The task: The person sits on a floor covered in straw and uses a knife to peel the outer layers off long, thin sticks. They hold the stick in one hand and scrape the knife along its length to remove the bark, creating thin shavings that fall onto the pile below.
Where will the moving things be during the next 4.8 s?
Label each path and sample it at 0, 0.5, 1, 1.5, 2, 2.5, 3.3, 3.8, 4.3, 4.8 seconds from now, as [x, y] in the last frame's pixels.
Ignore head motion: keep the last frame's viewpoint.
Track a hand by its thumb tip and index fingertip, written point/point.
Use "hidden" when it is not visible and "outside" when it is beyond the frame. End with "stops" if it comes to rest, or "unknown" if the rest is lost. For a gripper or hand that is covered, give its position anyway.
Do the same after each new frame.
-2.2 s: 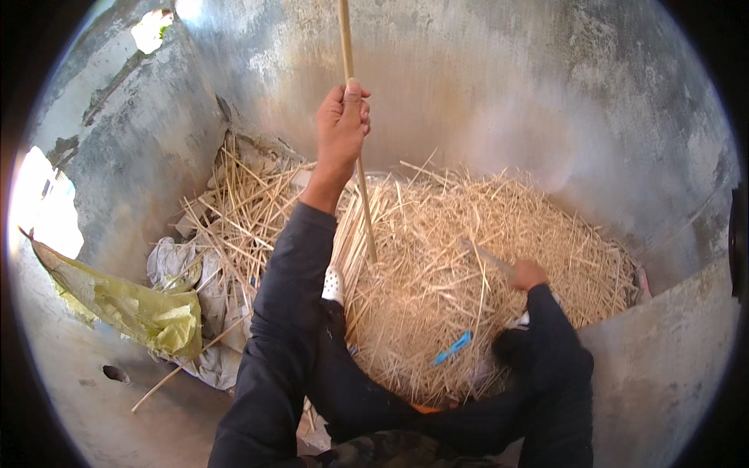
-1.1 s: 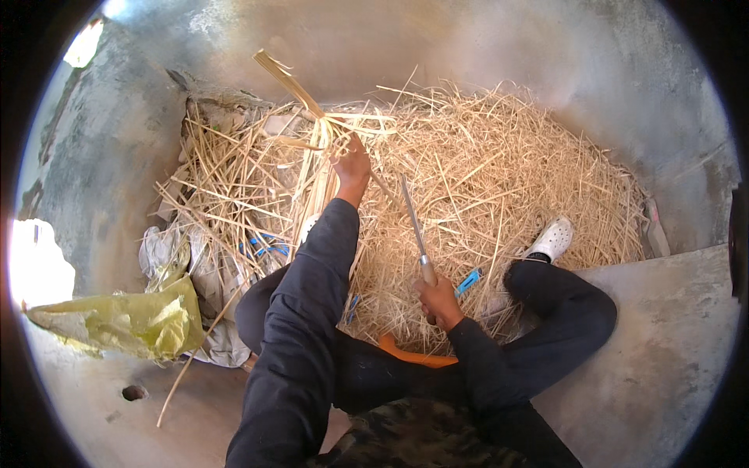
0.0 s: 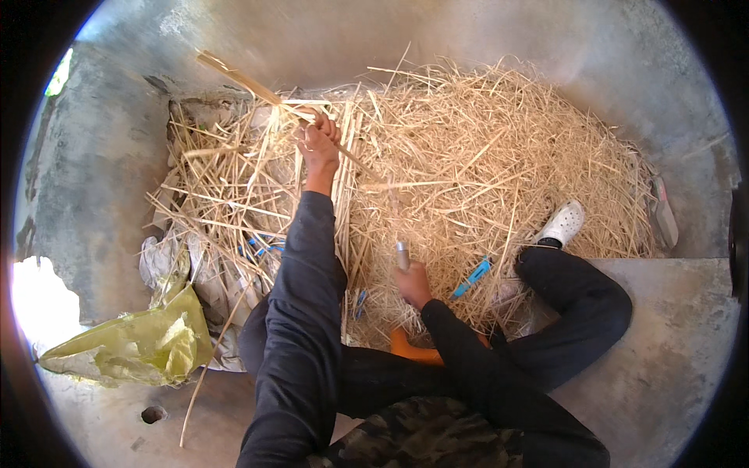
long thin bamboo stick: [328, 137] [332, 139] [321, 139] [339, 134] [334, 139] [354, 133] [350, 124] [350, 119] [343, 136] [339, 143]
long knife with wooden handle: [398, 228] [392, 225] [410, 246] [404, 237] [415, 248] [400, 226] [406, 229] [411, 250] [375, 222] [373, 221]
left hand: [295, 106]/[314, 129] [309, 109]/[320, 132] [311, 113]/[323, 125] [326, 113]/[327, 121] [313, 114]/[319, 125] [342, 116]/[350, 109] [339, 114]/[348, 124] [334, 99]/[348, 110] [316, 115]/[327, 116] [308, 124]/[319, 119]
right hand: [394, 270]/[398, 272] [394, 273]/[398, 274] [403, 276]/[406, 278] [391, 275]/[395, 278] [402, 283]/[405, 284] [382, 271]/[387, 273] [387, 262]/[393, 264] [402, 283]/[404, 282] [378, 268]/[384, 271] [380, 267]/[384, 267]

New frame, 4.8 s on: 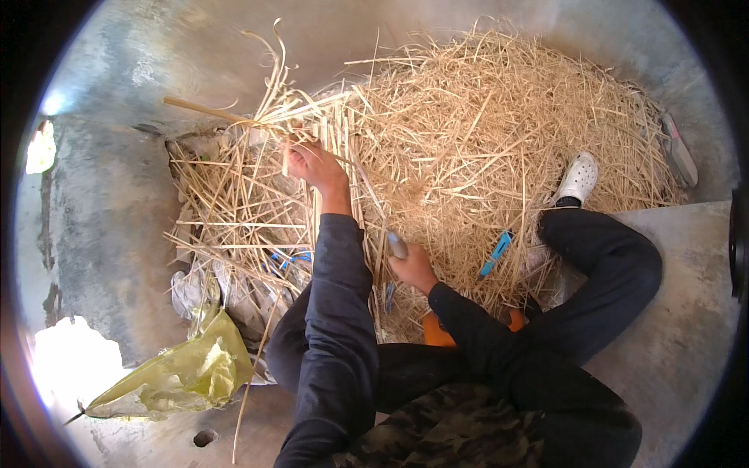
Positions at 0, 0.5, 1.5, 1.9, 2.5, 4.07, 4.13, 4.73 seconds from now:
long thin bamboo stick: [323, 149] [326, 137] [322, 157] [322, 161] [321, 152] [345, 130] [349, 130] [328, 144]
long knife with wooden handle: [382, 215] [416, 223] [377, 223] [381, 224] [415, 236] [424, 226] [426, 225] [423, 233]
left hand: [288, 138]/[299, 130] [301, 130]/[311, 122] [284, 147]/[304, 145] [281, 148]/[300, 148] [282, 139]/[300, 141] [322, 116]/[335, 118] [334, 115]/[343, 115] [277, 136]/[297, 123]
right hand: [397, 259]/[402, 258] [417, 258]/[422, 257] [393, 267]/[400, 268] [394, 265]/[400, 266] [410, 271]/[414, 275] [422, 274]/[425, 279] [420, 270]/[422, 275] [419, 276]/[422, 278]

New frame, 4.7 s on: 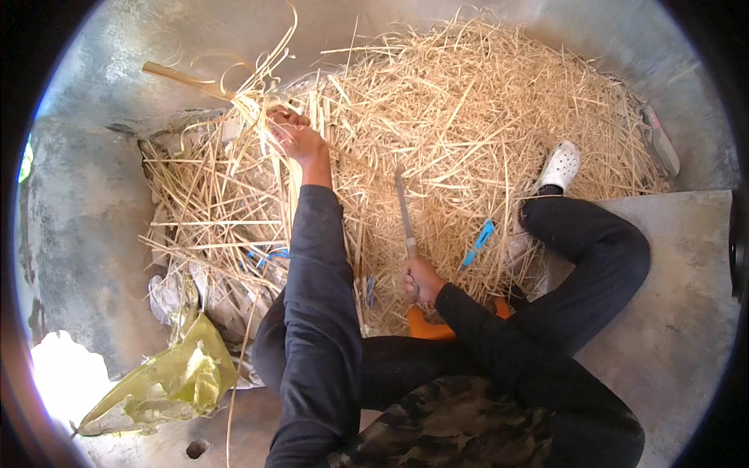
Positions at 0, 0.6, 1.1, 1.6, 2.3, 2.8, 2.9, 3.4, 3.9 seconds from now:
long thin bamboo stick: [309, 132] [310, 138] [313, 151] [309, 153] [320, 145] [296, 145] [295, 148] [320, 149] [321, 143]
long knife with wooden handle: [406, 225] [411, 228] [395, 223] [416, 237] [401, 226] [402, 234] [386, 225] [408, 223] [396, 207]
left hand: [256, 125]/[277, 111] [262, 118]/[276, 116] [259, 130]/[280, 144] [251, 133]/[276, 143] [290, 125]/[283, 117] [271, 142]/[264, 131] [262, 150]/[262, 135] [268, 125]/[291, 138] [275, 123]/[287, 133]
right hand: [403, 268]/[406, 271] [409, 265]/[413, 271] [396, 258]/[400, 257] [406, 264]/[409, 268] [392, 261]/[394, 264] [396, 270]/[398, 271] [381, 266]/[383, 270] [404, 258]/[406, 262] [394, 245]/[396, 251]

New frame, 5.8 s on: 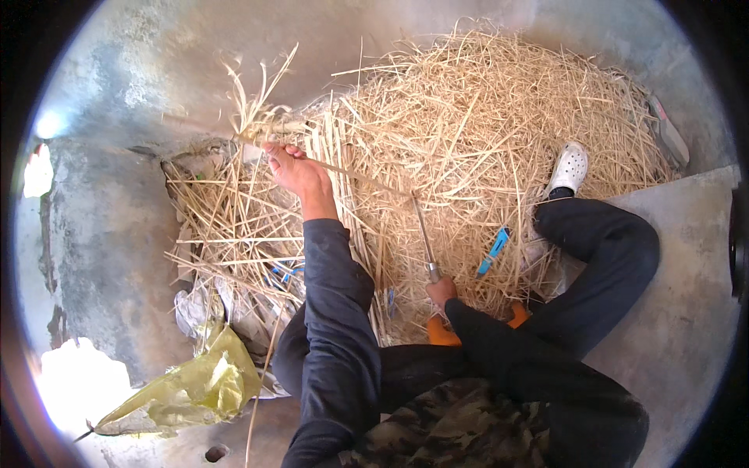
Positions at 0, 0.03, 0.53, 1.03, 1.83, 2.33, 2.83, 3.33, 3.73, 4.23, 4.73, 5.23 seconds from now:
long thin bamboo stick: [314, 163] [313, 163] [318, 179] [319, 177] [316, 179] [321, 179] [319, 178] [252, 164] [140, 177] [109, 261] [154, 247] [247, 292]
long knife with wooden handle: [426, 246] [426, 249] [378, 225] [379, 228] [416, 230] [419, 240] [423, 243] [445, 236] [420, 246] [437, 247] [487, 241] [572, 169]
left hand: [264, 147]/[279, 151] [264, 150]/[280, 154] [266, 171]/[285, 173] [276, 169]/[289, 176] [260, 175]/[282, 172] [266, 171]/[288, 174] [273, 164]/[288, 170] [170, 147]/[208, 140] [39, 188]/[78, 172] unknown
right hand: [420, 276]/[421, 280] [420, 278]/[421, 283] [398, 269]/[402, 270] [402, 273]/[405, 271] [404, 265]/[407, 269] [415, 274]/[418, 277] [424, 274]/[427, 279] [462, 291]/[468, 290] [438, 298]/[443, 299] [450, 283]/[455, 283] [478, 297]/[482, 298] [511, 259]/[508, 264]

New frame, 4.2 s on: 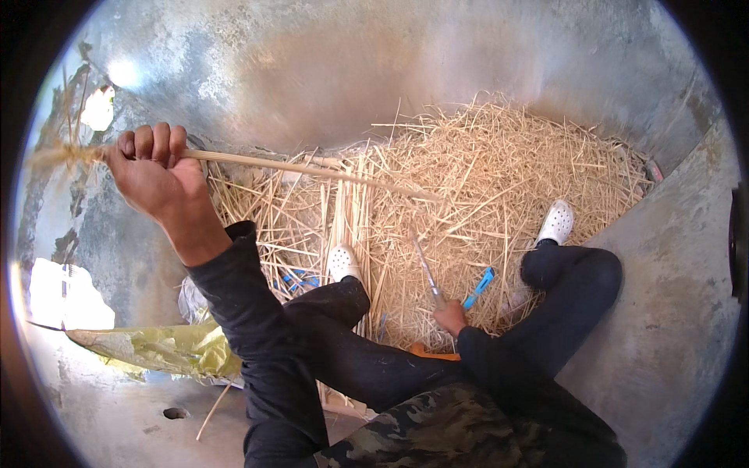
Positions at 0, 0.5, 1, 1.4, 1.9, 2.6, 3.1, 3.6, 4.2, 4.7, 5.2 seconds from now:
long thin bamboo stick: [222, 158] [233, 180] [280, 236] [286, 279] [298, 219] [342, 219] [354, 219] [345, 217] [344, 215] [349, 211] [355, 204]
long knife with wooden handle: [429, 276] [468, 265] [516, 188] [507, 181] [428, 262] [376, 256] [376, 254] [399, 256] [384, 251] [419, 257] [405, 255]
left hand: [109, 142]/[138, 148] [99, 225]/[122, 226] [134, 284]/[157, 286] [156, 334]/[182, 312] [296, 218]/[322, 214] [334, 210]/[338, 217] [327, 208]/[341, 222] [313, 205]/[327, 222] [320, 206]/[332, 214] [331, 203]/[340, 209] [342, 191]/[347, 198]
right hand: [436, 309]/[440, 311] [455, 313]/[458, 315] [469, 251]/[469, 259] [444, 215]/[449, 224] [424, 285]/[430, 298] [385, 290]/[392, 293] [383, 285]/[390, 289] [396, 285]/[400, 287] [398, 285]/[403, 288] [417, 284]/[423, 292] [416, 290]/[422, 294]

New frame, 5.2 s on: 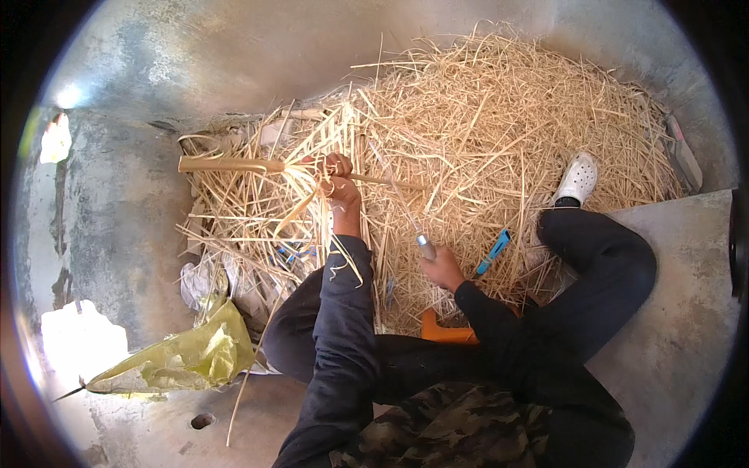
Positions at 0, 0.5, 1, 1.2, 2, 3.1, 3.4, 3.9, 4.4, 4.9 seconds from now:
long thin bamboo stick: [342, 175] [343, 159] [339, 161] [341, 159] [323, 163] [321, 184] [322, 178] [321, 182] [334, 177] [335, 170]
long knife with wooden handle: [410, 216] [386, 197] [385, 199] [445, 219] [445, 231] [349, 222] [346, 214] [308, 211] [378, 213] [420, 216]
left hand: [322, 163]/[331, 169] [310, 144]/[326, 162] [301, 148]/[318, 163] [299, 146]/[318, 163] [312, 137]/[263, 136] [169, 181]/[193, 201] [170, 183]/[193, 206] [175, 181]/[201, 208] [177, 175]/[201, 204] [177, 165]/[203, 196]
right hand: [425, 257]/[432, 260] [399, 238]/[406, 242] [406, 243]/[415, 246] [438, 248]/[442, 253] [441, 262]/[444, 269] [351, 271]/[364, 273] [356, 265]/[364, 269] [355, 267]/[362, 269] [377, 256]/[382, 258] [410, 249]/[412, 251]

